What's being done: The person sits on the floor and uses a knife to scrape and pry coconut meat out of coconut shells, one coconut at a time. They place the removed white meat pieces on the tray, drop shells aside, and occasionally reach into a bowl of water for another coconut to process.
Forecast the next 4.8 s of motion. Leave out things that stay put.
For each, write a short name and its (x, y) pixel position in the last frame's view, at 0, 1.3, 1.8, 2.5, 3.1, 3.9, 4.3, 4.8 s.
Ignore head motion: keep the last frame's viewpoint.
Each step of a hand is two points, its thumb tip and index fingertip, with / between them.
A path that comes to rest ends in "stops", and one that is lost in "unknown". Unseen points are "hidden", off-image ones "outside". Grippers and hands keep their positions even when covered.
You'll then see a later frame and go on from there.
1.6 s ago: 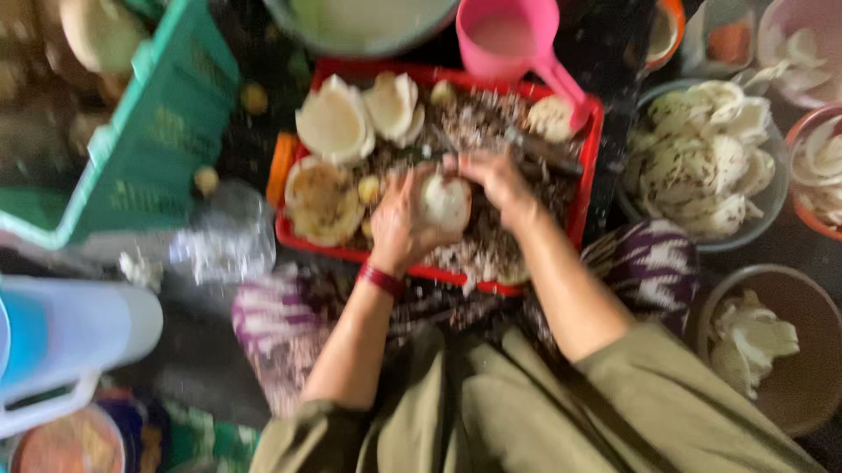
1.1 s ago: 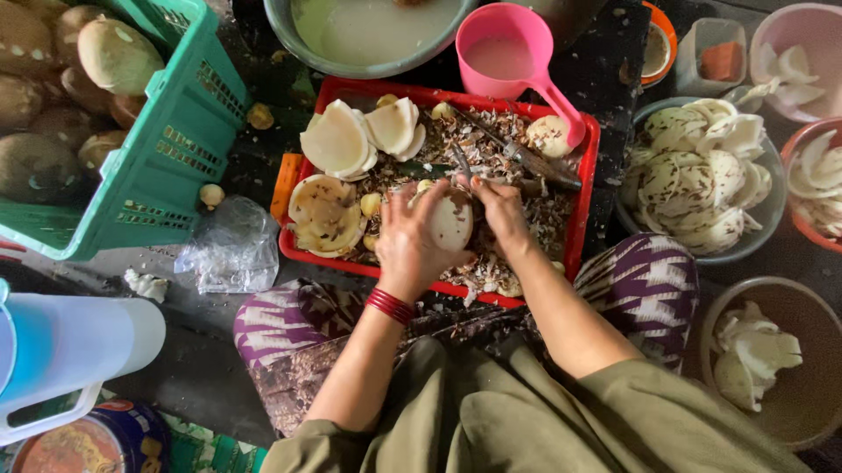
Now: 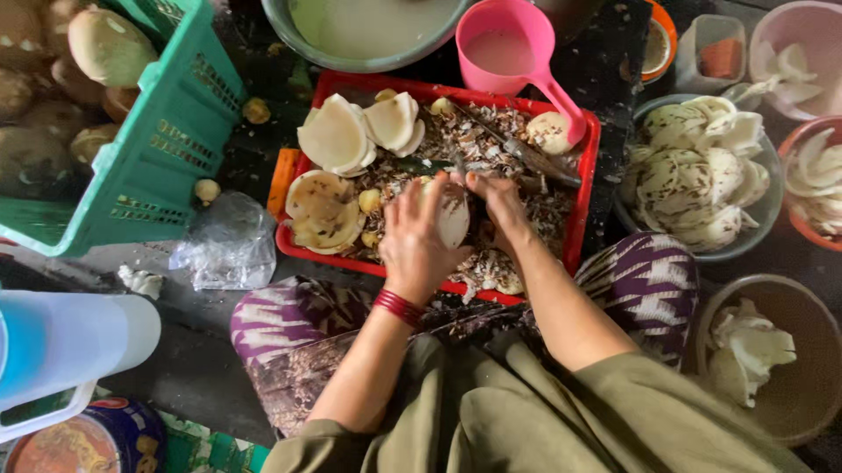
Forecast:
small paring knife: (460, 171) hidden hidden (451, 154) (470, 155) (481, 151) (468, 154) hidden
left hand: (460, 251)/(433, 174) (458, 226)/(434, 171) (458, 242)/(436, 177) (466, 235)/(440, 175) (465, 243)/(430, 174) (464, 234)/(448, 183) (475, 231)/(442, 167) (478, 225)/(450, 174)
right hand: (465, 175)/(453, 172) (451, 188)/(453, 182) (446, 184)/(438, 181) (458, 174)/(456, 174) (483, 178)/(463, 180) (489, 169)/(471, 170) (474, 182)/(462, 177) (477, 183)/(490, 161)

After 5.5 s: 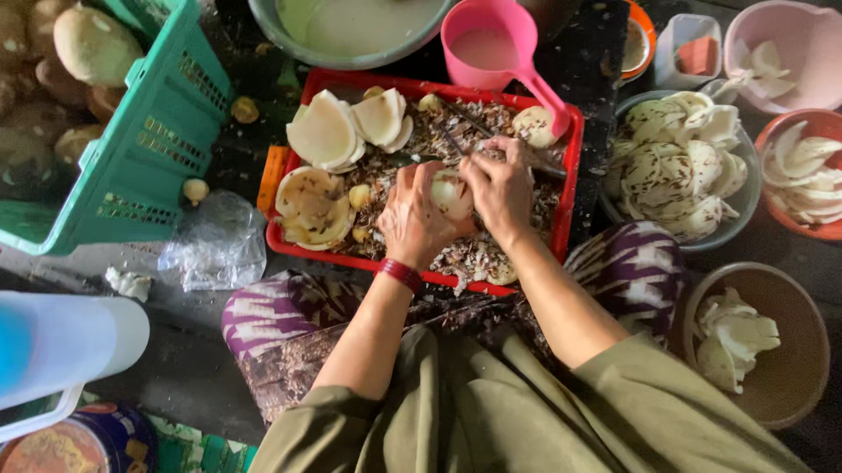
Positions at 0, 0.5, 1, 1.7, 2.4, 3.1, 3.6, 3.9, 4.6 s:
peeled white coconut: (449, 196) (441, 189) (432, 195) (434, 193) (431, 205) (425, 207) (434, 209) (430, 206) (427, 204)
small paring knife: hidden hidden (451, 148) hidden hidden (457, 156) (455, 161) (463, 157) (484, 146)
left hand: (469, 216)/(436, 168) (462, 210)/(431, 168) (461, 221)/(406, 168) (459, 206)/(433, 164) (465, 218)/(430, 165) (437, 248)/(409, 172) (455, 250)/(419, 176) (451, 241)/(410, 182) (448, 238)/(418, 171)
right hand: (453, 171)/(460, 167) (464, 166)/(467, 165) (466, 166)/(454, 164) (437, 185)/(445, 175) (444, 188)/(446, 180) (464, 171)/(454, 169) (463, 177)/(456, 177) (442, 201)/(438, 199) (485, 172)/(470, 173)

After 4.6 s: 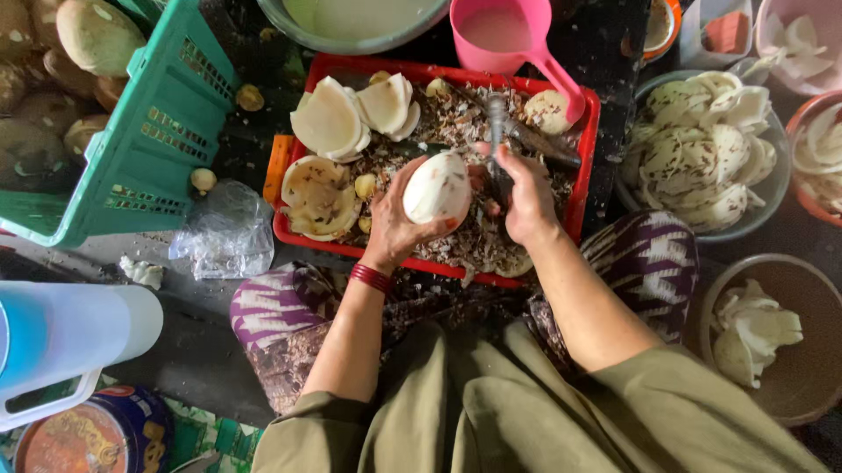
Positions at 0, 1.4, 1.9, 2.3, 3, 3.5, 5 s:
peeled white coconut: (437, 191) (443, 196) (440, 197) (443, 201) (438, 212) (443, 212) (408, 127)
small paring knife: (497, 129) (467, 145) (482, 121) (478, 133) (471, 152) (457, 152) hidden
large chopping knife: (531, 141) (531, 141) (531, 141) (531, 141) (531, 141) (531, 141) (458, 165)
left hand: (458, 226)/(428, 156) (461, 238)/(430, 164) (465, 229)/(427, 163) (464, 235)/(434, 164) (452, 246)/(419, 175) (457, 248)/(427, 176) (364, 123)/(405, 100)
right hand: (498, 157)/(482, 158) (483, 157)/(468, 155) (483, 162)/(462, 158) (471, 171)/(459, 170) (485, 171)/(471, 169) (461, 162)/(463, 160) (471, 190)/(475, 188)

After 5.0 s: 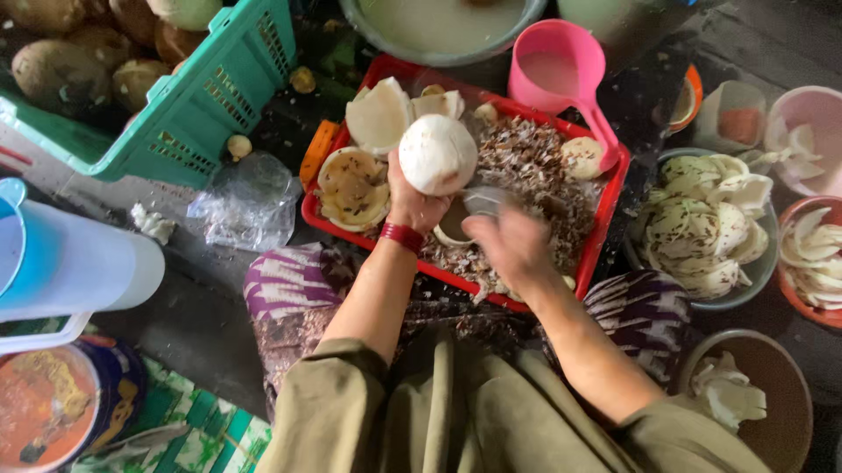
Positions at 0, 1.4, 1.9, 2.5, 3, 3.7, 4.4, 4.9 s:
peeled white coconut: (437, 155) (439, 162) (423, 155) (429, 178) (431, 170) (433, 172) (476, 174) (458, 196)
large chopping knife: (483, 200) (473, 188) (615, 182) (510, 162) (477, 199) (457, 196) hidden hidden
left hand: (398, 142)/(439, 131) (384, 134)/(433, 131) (404, 168)/(414, 148) (401, 171)/(425, 152) (388, 169)/(421, 151) (418, 173)/(418, 138) (462, 171)/(454, 147) (426, 216)/(451, 169)
right hand: (495, 225)/(497, 224) (478, 233)/(475, 228) (506, 233)/(503, 220) (509, 207)/(503, 220) (482, 234)/(477, 243) (457, 231)/(463, 234) (481, 197)/(491, 127) (510, 193)/(473, 145)

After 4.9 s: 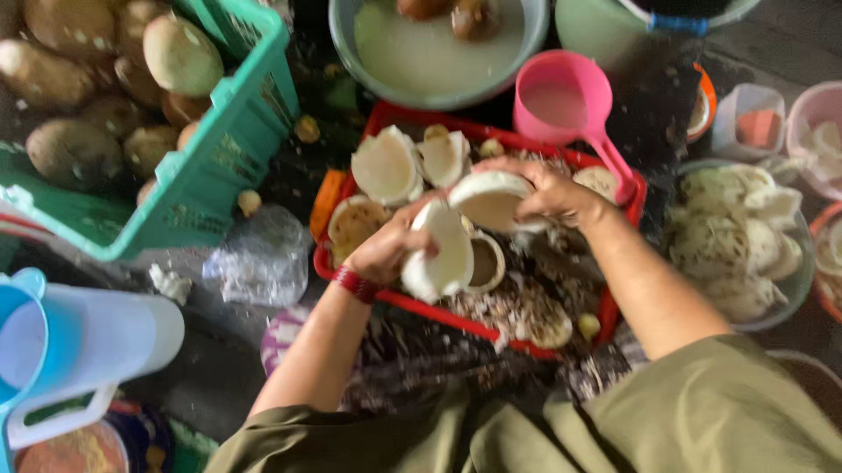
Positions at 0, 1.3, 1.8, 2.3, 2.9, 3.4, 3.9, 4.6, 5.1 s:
peeled white coconut: (463, 226) (439, 60) (434, 49) (435, 22) (501, 118) (547, 172) (548, 183) stops
large chopping knife: hidden (509, 251) (509, 251) (509, 251) (509, 251) (509, 251) (536, 230) (593, 232) (548, 219)
small wedge of coconut meat: hidden hidden hidden hidden hidden (453, 176) (486, 163) (468, 218) (440, 209)
left hand: (432, 249)/(455, 197) (412, 88)/(401, 60) (419, 68)/(411, 52) (439, 61)/(428, 25) (443, 127)/(473, 99) (457, 188)/(449, 164) (496, 186)/(486, 159) (460, 190)/(455, 174) (429, 194)/(434, 169)
right hand: (516, 219)/(475, 172) (474, 65)/(477, 61) (449, 61)/(473, 51) (448, 47)/(446, 31) (510, 119)/(514, 100) (548, 194)/(563, 190) (545, 238)/(539, 218) (600, 244)/(574, 229) (526, 218)/(507, 209)

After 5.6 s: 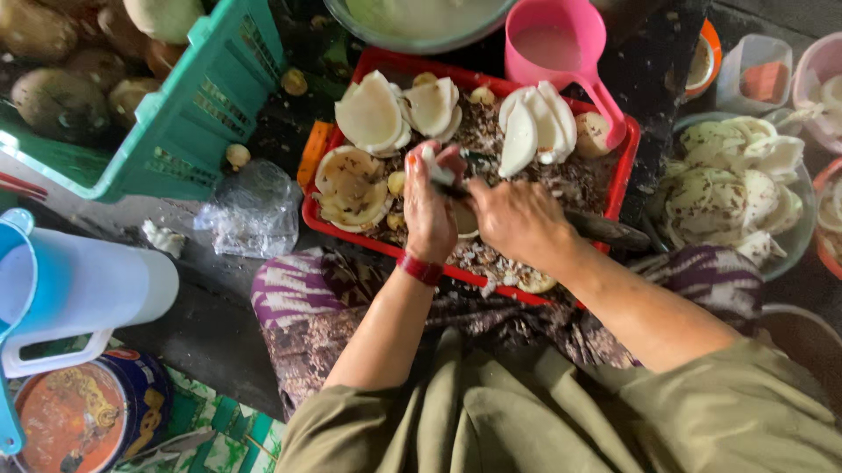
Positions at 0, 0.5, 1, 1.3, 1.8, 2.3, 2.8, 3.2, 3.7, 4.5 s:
large chopping knife: (533, 214) (531, 193) (538, 191) (539, 192) (566, 176) (563, 203) (561, 173) (564, 208) (561, 200) (565, 163)
small wedge of coconut meat: (434, 164) (442, 173) (442, 178) (438, 171) (472, 230) hidden hidden hidden (421, 41) (437, 166)
left hand: (413, 157)/(436, 144) (414, 156)/(436, 140) (414, 151)/(446, 137) (409, 150)/(441, 133) (477, 230)/(485, 208) (506, 435)/(552, 393) (489, 304)/(544, 260) (425, 46)/(414, 48) (426, 55)/(404, 36) (425, 148)/(442, 123)
right hand: (484, 190)/(486, 189) (476, 180)/(489, 186) (466, 184)/(482, 182) (473, 191)/(480, 188) (530, 160)/(542, 172) (511, 190)/(522, 198) (530, 162)/(524, 153) (515, 207)/(520, 205) (506, 196)/(514, 204) (527, 154)/(528, 150)

